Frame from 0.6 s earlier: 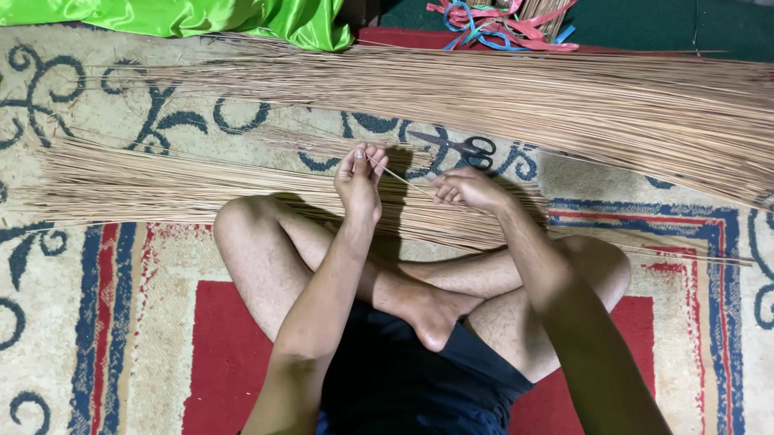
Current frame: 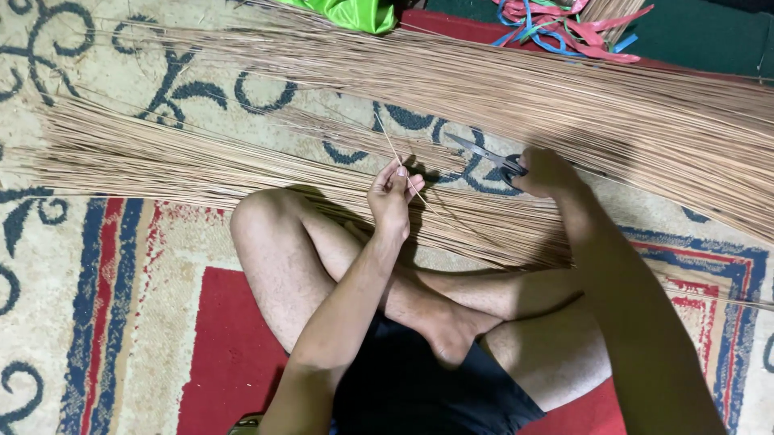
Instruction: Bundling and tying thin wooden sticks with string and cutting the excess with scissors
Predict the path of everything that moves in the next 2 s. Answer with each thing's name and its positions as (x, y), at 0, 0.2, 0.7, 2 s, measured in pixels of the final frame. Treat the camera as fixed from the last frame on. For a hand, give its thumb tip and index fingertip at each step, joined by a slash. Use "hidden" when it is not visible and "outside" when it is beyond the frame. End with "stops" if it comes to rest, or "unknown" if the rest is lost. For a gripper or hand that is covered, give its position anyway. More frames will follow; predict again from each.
black-handled scissors: (493, 158) (496, 169) (466, 178) (460, 178)
thin wooden stick: (398, 160) (409, 169) (415, 168) (418, 169)
left hand: (400, 170)/(399, 161) (407, 177)/(404, 171) (414, 178)/(413, 171) (417, 179)/(417, 170)
right hand: (511, 184)/(521, 168) (517, 193)/(529, 182) (466, 197)/(501, 198) (459, 195)/(489, 191)

